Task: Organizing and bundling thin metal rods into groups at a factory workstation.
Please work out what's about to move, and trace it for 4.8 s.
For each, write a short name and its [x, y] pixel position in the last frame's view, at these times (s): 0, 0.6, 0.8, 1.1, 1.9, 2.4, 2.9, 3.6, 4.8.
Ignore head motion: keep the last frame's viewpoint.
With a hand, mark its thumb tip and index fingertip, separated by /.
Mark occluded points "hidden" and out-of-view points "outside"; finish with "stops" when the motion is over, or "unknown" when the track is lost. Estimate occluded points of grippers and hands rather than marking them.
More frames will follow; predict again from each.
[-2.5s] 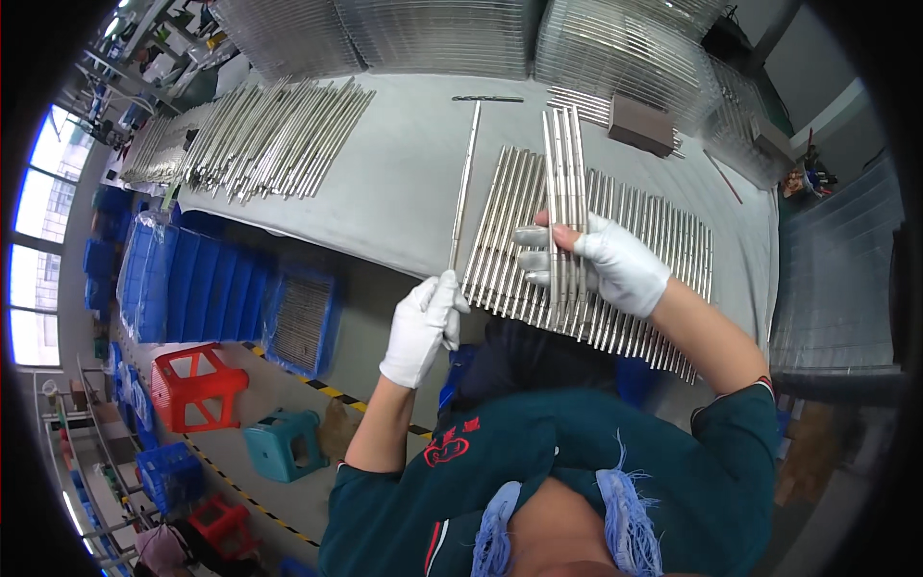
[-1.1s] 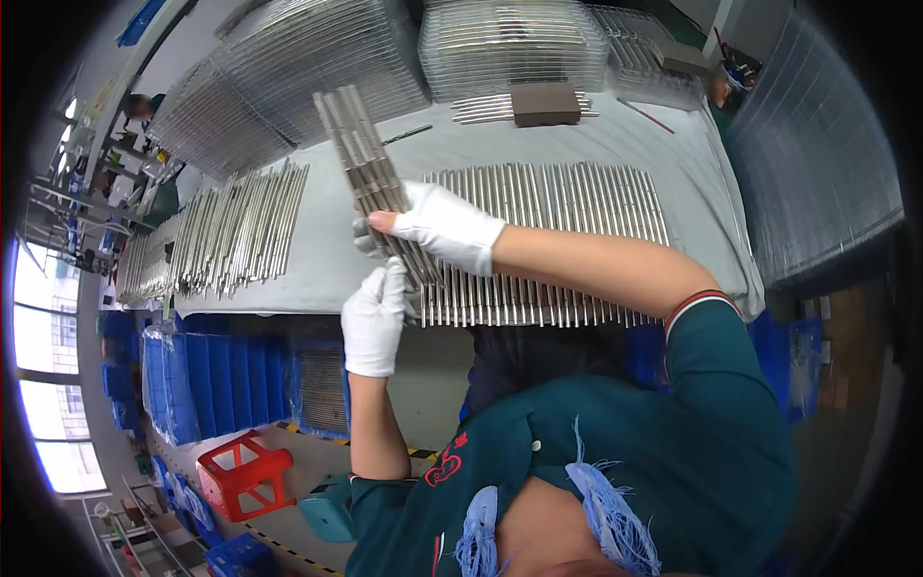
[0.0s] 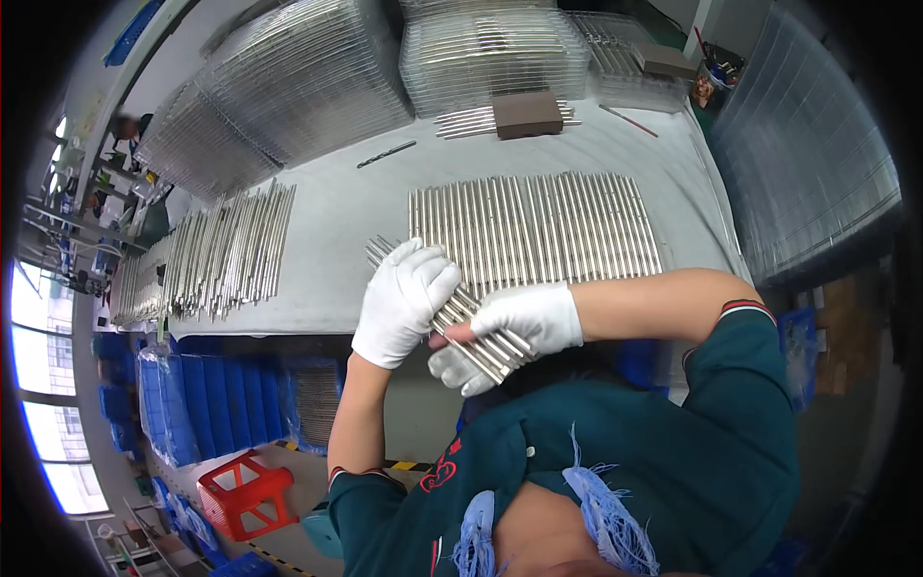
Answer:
small bunch of metal rods: [450, 310] [462, 288] [436, 285] [424, 275] [422, 265] [586, 51] [651, 38] [653, 20] [655, 41]
brown sanding block: [665, 61] [665, 61] [665, 61] [651, 58] [522, 34] stops
left hand: [442, 293]/[453, 267] [408, 241]/[443, 226] [366, 245]/[378, 236] [362, 250]/[375, 241] [355, 251]/[378, 235] [376, 239]/[361, 213] [368, 245]/[363, 230] [370, 247]/[365, 231] [410, 278]/[460, 220]
right hand: [452, 319]/[433, 349] [490, 335]/[470, 343] [568, 118]/[573, 65] [644, 68]/[659, 44] [465, 243]/[467, 247] [614, 96]/[597, 104] [656, 55]/[651, 55] [661, 40]/[662, 44] [530, 279]/[489, 254]

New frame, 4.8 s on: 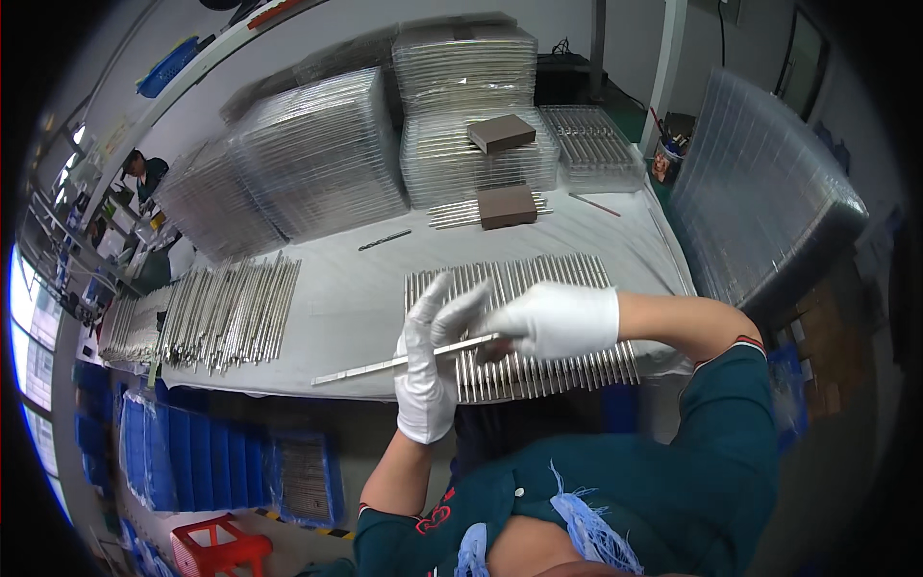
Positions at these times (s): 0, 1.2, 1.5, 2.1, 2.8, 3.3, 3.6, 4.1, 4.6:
single metal rod: [408, 361] [331, 352] [333, 350] [329, 361] [329, 360] [382, 349] [460, 214] [570, 133] hidden
clear plastic tray: hidden [817, 78] [734, 40] [589, 112] [588, 140] stops
left hand: [412, 334]/[450, 293] [302, 332]/[316, 312] [301, 335]/[315, 315] [299, 339]/[313, 321] [299, 336]/[315, 317] [352, 316]/[418, 282] [363, 317]/[406, 265] [344, 331]/[354, 316] [347, 334]/[357, 317]

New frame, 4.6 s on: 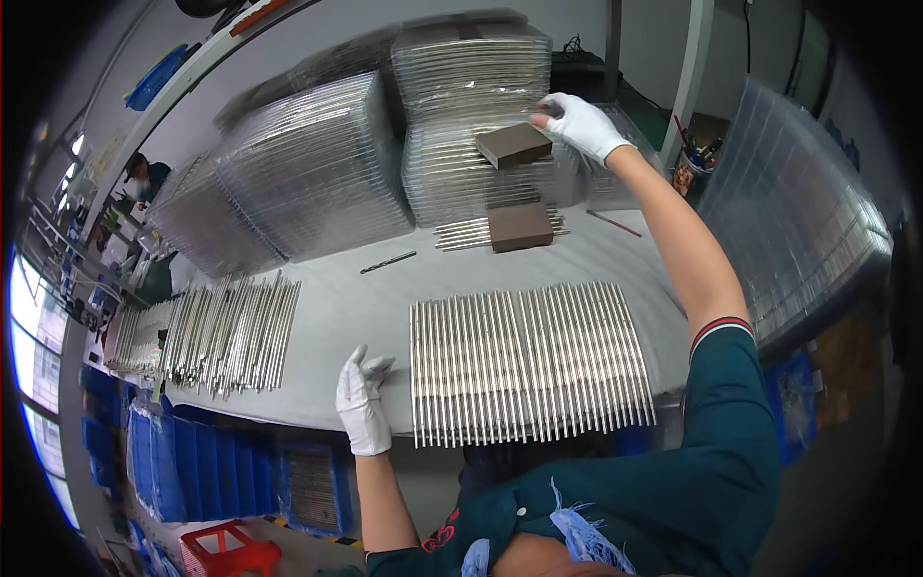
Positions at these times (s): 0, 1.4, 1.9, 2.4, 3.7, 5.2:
large bundle of metal rods: [472, 368] [478, 368] [486, 395] [484, 410] [426, 291] [509, 423]
left hand: [349, 368]/[360, 346] [459, 299]/[455, 288] [465, 318]/[462, 309] [418, 431]/[425, 390] [462, 287]/[446, 266] [515, 414]/[517, 390]
right hand: [532, 127]/[542, 109] [464, 311]/[470, 281] [473, 334]/[482, 307] [580, 447]/[552, 391] [441, 359]/[425, 326] [490, 339]/[455, 386]

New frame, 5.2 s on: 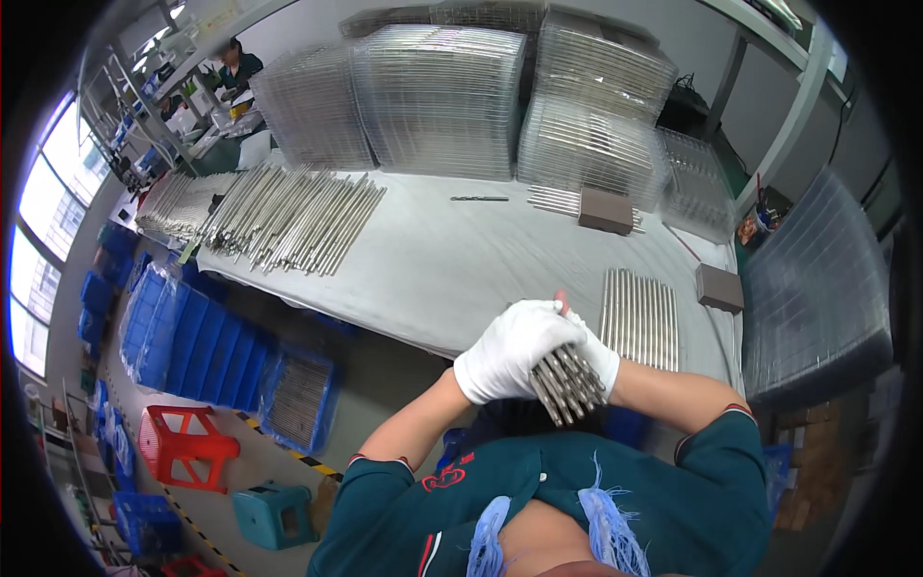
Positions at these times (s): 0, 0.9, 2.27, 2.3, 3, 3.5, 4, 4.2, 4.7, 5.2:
large bundle of metal rods: [560, 368] [526, 255] [582, 368] [578, 361] [586, 226] [488, 245] [474, 260] [481, 260] [478, 268] [478, 269]
small bunch of metal rods: hidden hidden hidden hidden hidden hidden [494, 197] [580, 197] [578, 141] [585, 121]
left hand: [565, 364]/[577, 339] [561, 253]/[550, 232] [579, 364]/[582, 337] [578, 350]/[585, 320] [586, 270]/[561, 200] [469, 215]/[479, 216] [461, 224]/[469, 225] [463, 226]/[469, 228] [466, 233]/[470, 234] [467, 236]/[469, 236]
right hand: [560, 292]/[515, 324] [505, 320]/[494, 289] [601, 367]/[568, 378] [601, 364]/[567, 370] [563, 265]/[558, 244] [492, 252]/[515, 262] [527, 224]/[534, 219] [560, 232]/[556, 222] [623, 155]/[614, 141] [616, 124]/[615, 113]

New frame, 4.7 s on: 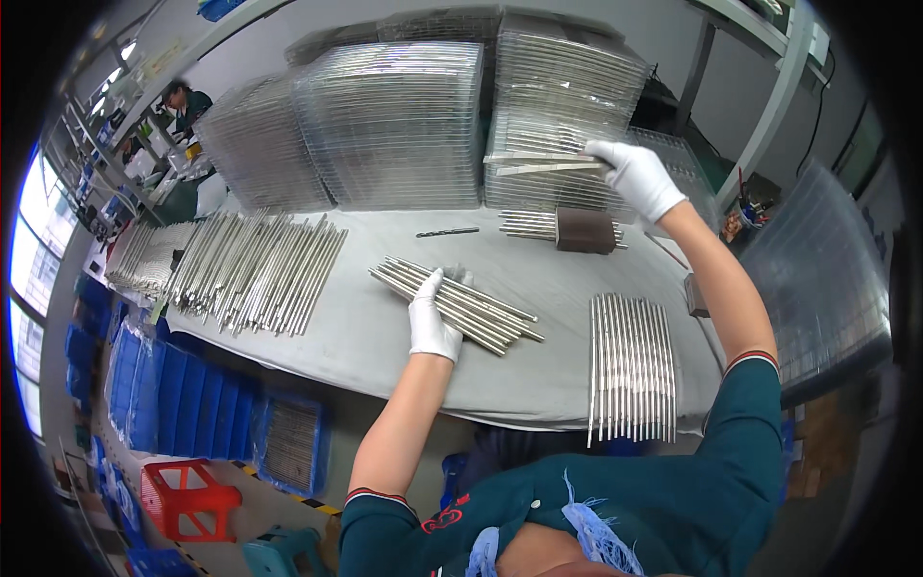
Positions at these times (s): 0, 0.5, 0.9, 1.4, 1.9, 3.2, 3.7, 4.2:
small bunch of metal rods: [551, 159] [554, 132] [552, 125] [559, 145] stops
right hand: [600, 168]/[588, 153] [587, 130]/[584, 119] [581, 128]/[579, 114] [585, 109]/[587, 91] [680, 92]/[677, 71] [620, 81]/[613, 83] [624, 101]/[618, 102] [670, 84]/[664, 67]

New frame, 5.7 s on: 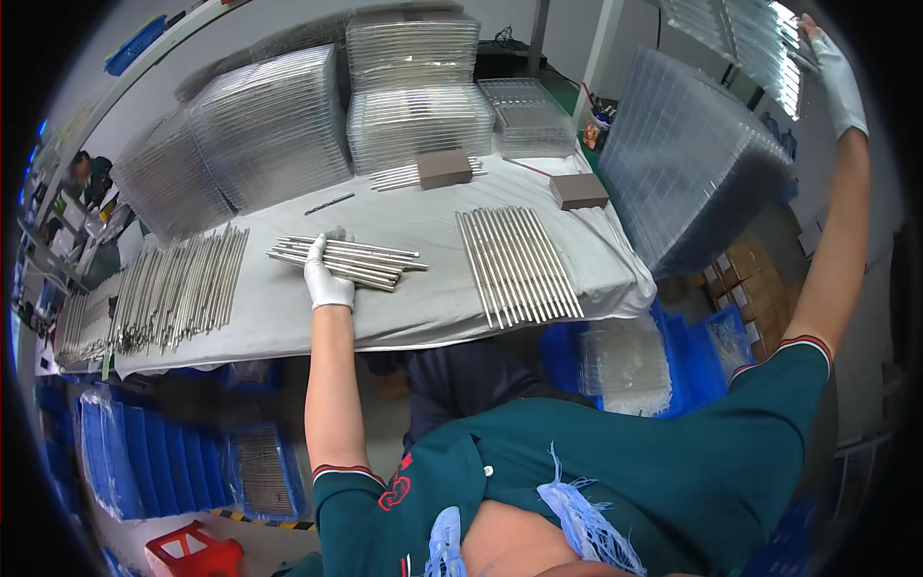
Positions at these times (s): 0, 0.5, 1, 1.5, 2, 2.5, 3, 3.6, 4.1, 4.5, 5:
clear plastic tray: [738, 43] [435, 73] [396, 98] [379, 102] stops
small bunch of metal rods: hidden hidden hidden hidden hidden [386, 197] [376, 210] [419, 98] [417, 99] [409, 105] [390, 99]
right hand: [795, 24]/[788, 27] [515, 25]/[522, 38] [403, 137]/[396, 111] [392, 144]/[389, 120] [358, 276]/[363, 259] [375, 202]/[379, 208] [408, 208]/[399, 203] [454, 97]/[456, 89] [446, 97]/[447, 86] [438, 98]/[441, 84] [374, 127]/[381, 133]

